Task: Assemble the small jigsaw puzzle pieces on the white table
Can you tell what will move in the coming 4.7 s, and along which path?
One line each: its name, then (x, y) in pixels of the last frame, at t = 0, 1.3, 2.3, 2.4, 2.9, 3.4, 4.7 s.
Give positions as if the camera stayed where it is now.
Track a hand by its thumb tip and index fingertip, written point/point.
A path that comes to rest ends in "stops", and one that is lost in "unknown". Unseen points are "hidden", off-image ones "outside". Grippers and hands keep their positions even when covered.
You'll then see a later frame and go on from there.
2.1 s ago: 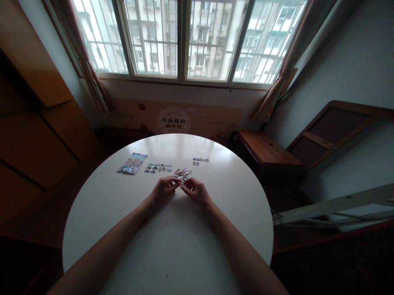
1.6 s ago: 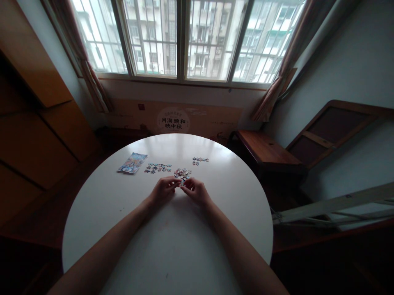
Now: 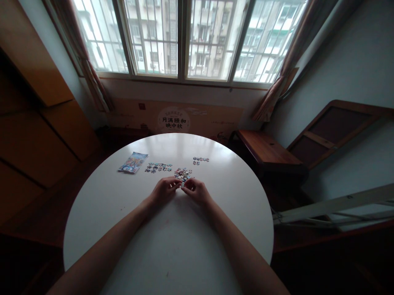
small multicolored jigsaw piece: hidden hidden hidden hidden hidden (181, 178) (158, 173)
left hand: (180, 185)/(182, 184) (181, 184)/(182, 184) (182, 185)/(182, 182) (182, 185)/(182, 182) (181, 185)/(182, 182) (181, 186)/(184, 179) (159, 177)/(156, 178)

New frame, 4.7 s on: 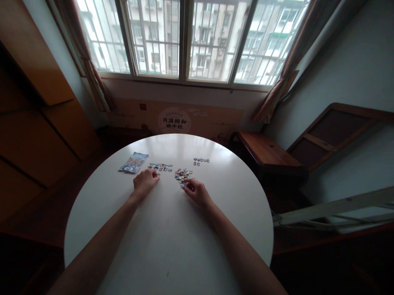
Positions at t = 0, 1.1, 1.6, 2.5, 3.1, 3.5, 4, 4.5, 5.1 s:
left hand: (159, 177)/(157, 178) (158, 175)/(157, 176) (176, 184)/(178, 183) (179, 187)/(182, 186) (179, 187)/(182, 186) (179, 187)/(182, 186) (179, 187)/(182, 186) (179, 187)/(182, 185) (181, 188)/(182, 182)

